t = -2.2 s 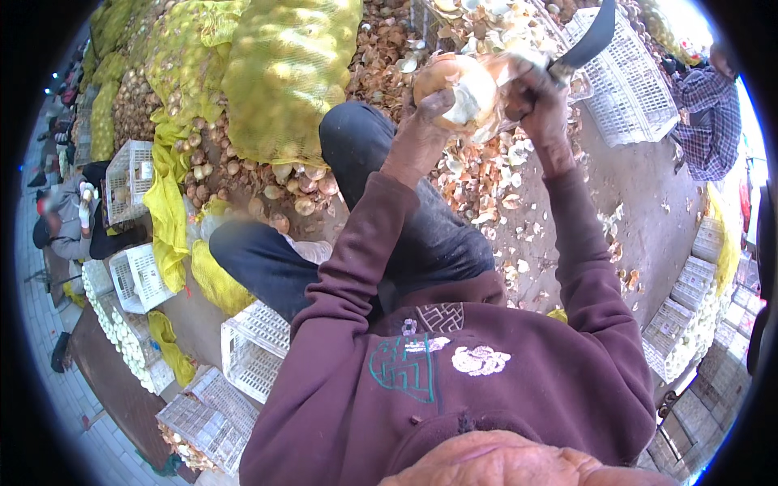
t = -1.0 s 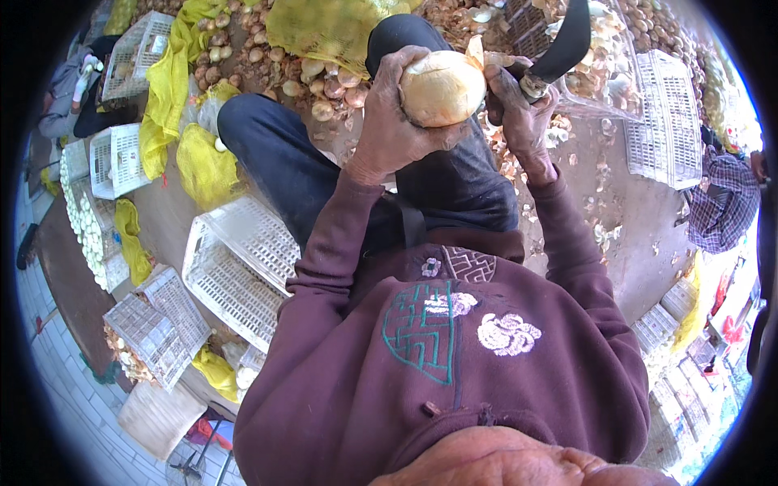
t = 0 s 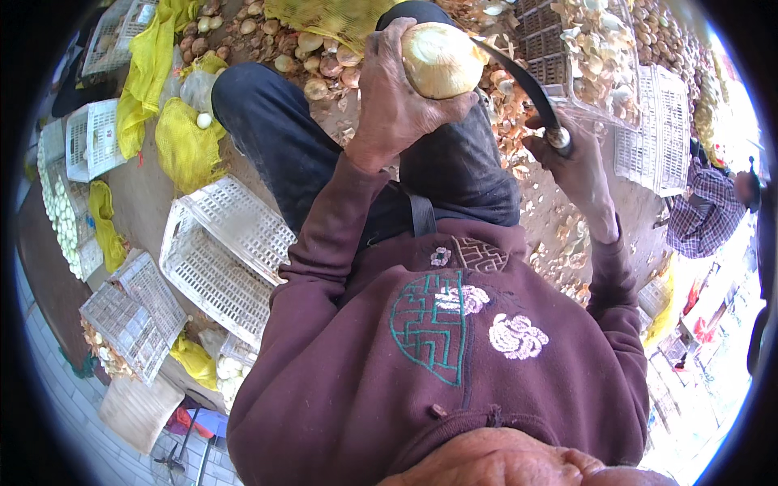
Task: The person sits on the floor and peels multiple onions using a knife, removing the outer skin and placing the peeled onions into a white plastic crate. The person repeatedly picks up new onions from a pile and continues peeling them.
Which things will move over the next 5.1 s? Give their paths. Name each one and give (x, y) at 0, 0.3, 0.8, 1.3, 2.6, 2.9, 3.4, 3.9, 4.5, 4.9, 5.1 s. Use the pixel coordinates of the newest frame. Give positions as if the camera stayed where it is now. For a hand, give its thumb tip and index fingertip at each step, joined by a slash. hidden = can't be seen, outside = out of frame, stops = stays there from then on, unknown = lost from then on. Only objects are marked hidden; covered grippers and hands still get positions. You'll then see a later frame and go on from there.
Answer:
curved knife: (539, 100) (523, 105) (506, 97) (545, 134) (505, 71) (503, 47) (536, 48) (602, 86) (567, 56) (522, 53) (533, 52)
large yellow onion: (440, 61) (441, 63) (426, 46) (426, 50) (451, 73) (446, 64) (461, 70) (496, 85) (470, 60) (445, 79) (450, 80)
left hand: (469, 94)/(419, 26) (471, 96)/(421, 27) (436, 56)/(415, 26) (403, 41)/(422, 28) (456, 77)/(446, 58) (446, 63)/(446, 50) (460, 74)/(458, 56) (521, 113)/(493, 52) (492, 97)/(454, 26) (466, 106)/(410, 49) (475, 110)/(420, 49)
right hand: (528, 140)/(532, 124) (526, 133)/(534, 125) (510, 127)/(517, 119) (538, 140)/(542, 127) (501, 90)/(504, 67) (503, 74)/(501, 54) (498, 70)/(496, 56) (542, 61)/(537, 58) (515, 51)/(498, 43) (480, 61)/(474, 55) (489, 62)/(478, 58)

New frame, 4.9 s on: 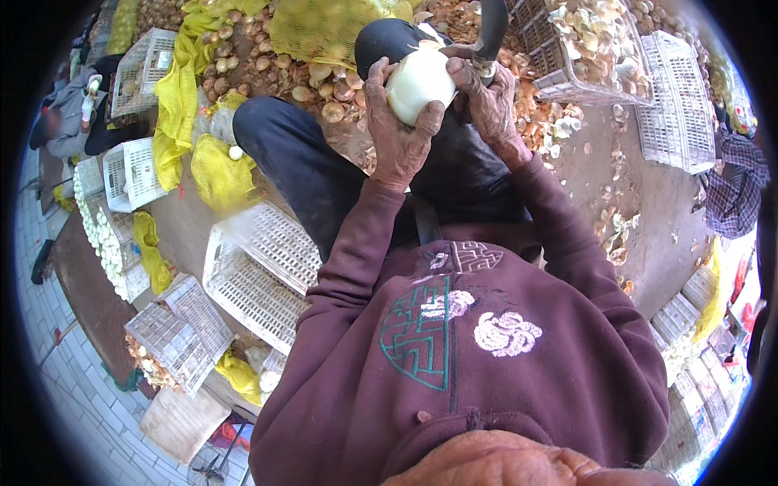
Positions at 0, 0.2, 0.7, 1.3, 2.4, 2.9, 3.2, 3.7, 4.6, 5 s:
curved knife: (489, 43) (499, 38) (486, 36) (507, 35) (509, 41) (531, 31) (536, 39) (531, 47) (522, 60) (523, 64)
large yellow onion: (421, 85) (425, 85) (442, 77) (451, 74) (457, 68) (480, 61) (493, 64) (502, 69) (481, 84) (482, 84)
thick onion peel: hidden hidden hidden hidden hidden (439, 85) (443, 75) (472, 63) (451, 97) (441, 87)
left hand: (441, 105)/(386, 65) (451, 107)/(393, 63) (456, 96)/(405, 51) (429, 94)/(411, 56) (431, 83)/(434, 44) (438, 66)/(444, 53) (446, 57)/(462, 52) (505, 90)/(472, 34) (466, 103)/(464, 52) (463, 94)/(470, 48)
right hand: (448, 61)/(446, 56) (457, 59)/(450, 58) (456, 72)/(461, 43) (479, 65)/(466, 65) (468, 70)/(461, 57) (501, 60)/(503, 58) (514, 61)/(496, 48) (536, 70)/(499, 54) (483, 101)/(482, 67) (484, 104)/(484, 70)

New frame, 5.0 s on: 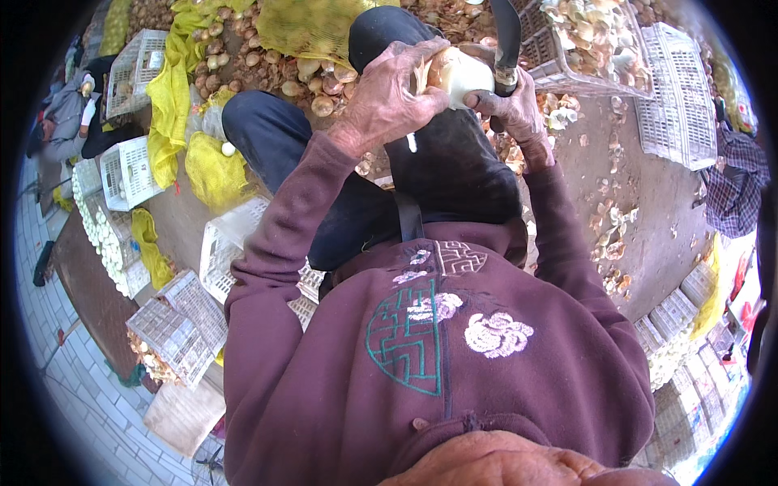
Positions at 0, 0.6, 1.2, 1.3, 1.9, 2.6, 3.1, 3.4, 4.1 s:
curved knife: (507, 55) (501, 53) (502, 41) (503, 40) (514, 45) (594, 75) (634, 98) (616, 49) (195, 130)
large yellow onion: (462, 78) (459, 72) (457, 63) (458, 63) (467, 70) (546, 104) (594, 115) (572, 72) (260, 271)
thick onion peel: (418, 83) hidden hidden hidden (422, 58) (500, 31) outside hidden hidden
left hand: (442, 88)/(448, 40) (451, 93)/(451, 45) (453, 79)/(457, 41) (450, 77)/(456, 39) (438, 65)/(450, 49) (473, 11)/(498, 12) outside (537, 57)/(532, 33) (251, 297)/(248, 280)
right hand: (465, 98)/(467, 62) (465, 90)/(463, 61) (468, 84)/(463, 57) (469, 82)/(463, 51) (500, 82)/(469, 53) (578, 123)/(544, 79) (625, 138)/(598, 99) (615, 99)/(577, 57) (227, 175)/(230, 152)

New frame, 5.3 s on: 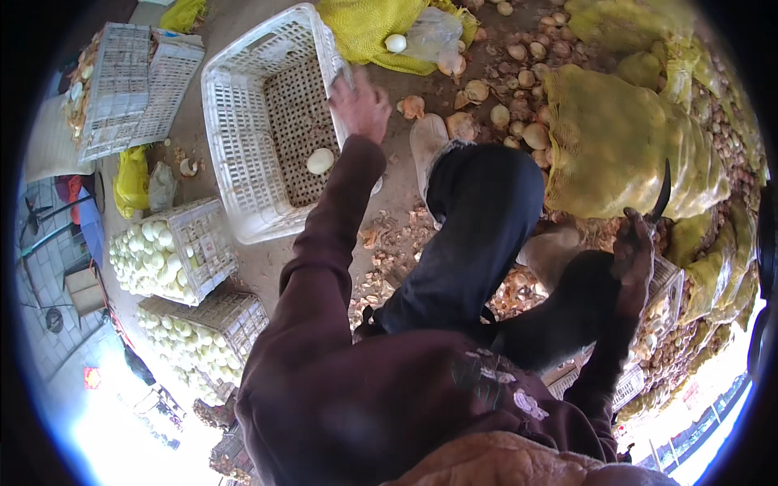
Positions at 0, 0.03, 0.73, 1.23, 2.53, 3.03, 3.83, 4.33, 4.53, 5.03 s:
curved knife: (660, 204) (660, 205) (666, 196) (662, 196) (656, 312) (612, 378) (605, 371) (617, 399) (614, 398) (607, 395)
large brown-patched onion: hidden hidden hidden hidden (650, 295) (630, 341) (617, 376) (616, 404) (611, 398) (612, 390)
left hand: (373, 92)/(354, 76) (385, 82)/(367, 65) (410, 54)/(388, 40) (345, 97)/(327, 68) (625, 328)/(684, 274) (642, 340)/(638, 326) (617, 391)/(623, 364) (606, 418)/(621, 395) (600, 408)/(619, 389) (588, 406)/(637, 391)
right hand: (639, 218)/(627, 210) (639, 219)/(627, 212) (647, 228)/(634, 212) (639, 218)/(625, 210) (642, 319)/(629, 298) (594, 379)/(610, 371) (587, 381)/(610, 378) (599, 404)/(617, 411) (590, 390)/(598, 388) (602, 402)/(606, 378)

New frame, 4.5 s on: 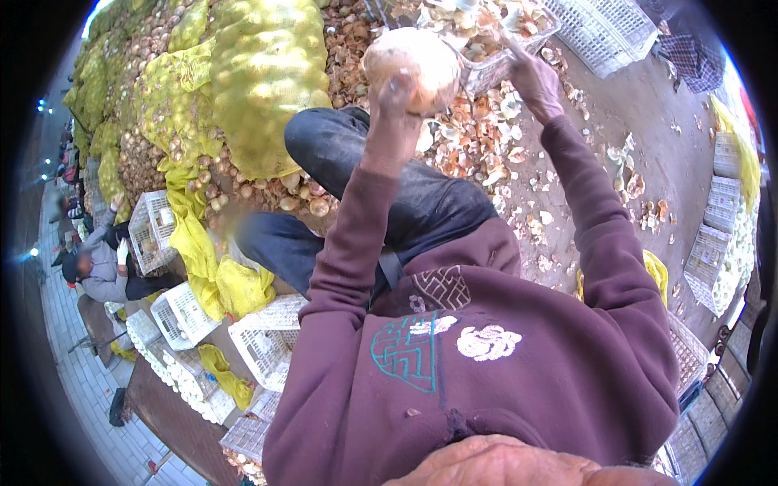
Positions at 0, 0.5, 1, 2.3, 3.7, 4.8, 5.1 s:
curved knife: (418, 59) (438, 62) (444, 103) (417, 131) (485, 55) (433, 64) (384, 106)
large brown-patched onion: (412, 70) (400, 77) (343, 128) (330, 159) (391, 98) (358, 137) (347, 163)
left hand: (424, 88)/(406, 57) (424, 117)/(354, 53) (354, 152)/(330, 118) (330, 167)/(326, 142) (369, 98)/(387, 79) (386, 157)/(342, 118) (367, 173)/(327, 152)
right hand: (504, 56)/(499, 43) (450, 67)/(409, 81) (439, 129)/(434, 105) (441, 126)/(431, 123) (424, 74)/(421, 59) (419, 115)/(413, 101) (381, 139)/(371, 119)

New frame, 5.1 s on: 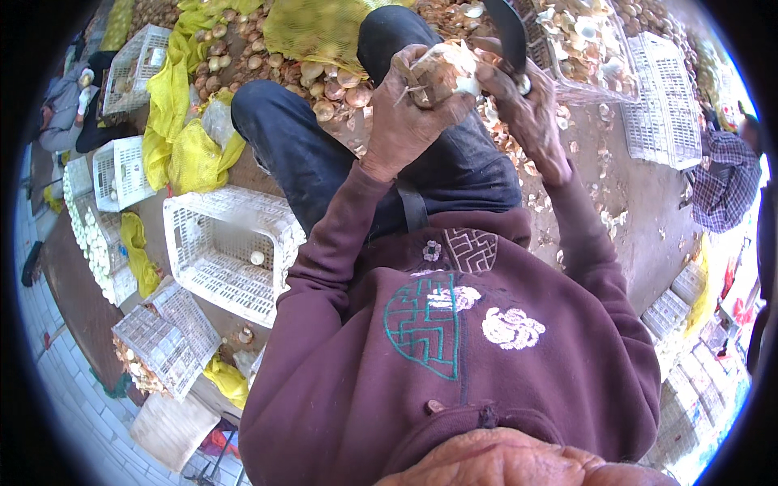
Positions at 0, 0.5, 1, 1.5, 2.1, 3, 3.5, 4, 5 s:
curved knife: (514, 55) (548, 68) (496, 82) (514, 127) (471, 68) (489, 43) (596, 45) (637, 44) (541, 70)
large brown-patched onion: (444, 75) (437, 63) (435, 64) (400, 49) (419, 64) (432, 56) (482, 41) (522, 63) (456, 80)
left hand: (469, 98)/(432, 53) (460, 89)/(422, 40) (459, 91)/(414, 37) (398, 53)/(398, 36) (420, 67)/(414, 48) (417, 64)/(424, 38) (478, 52)/(474, 24) (496, 42)/(517, 38) (479, 99)/(441, 64)
right hand: (493, 78)/(489, 55) (527, 93)/(527, 80) (503, 117)/(503, 96) (517, 134)/(519, 113) (468, 79)/(468, 51) (470, 66)/(461, 74) (512, 46)/(516, 37) (601, 34)/(598, 37) (495, 78)/(497, 65)

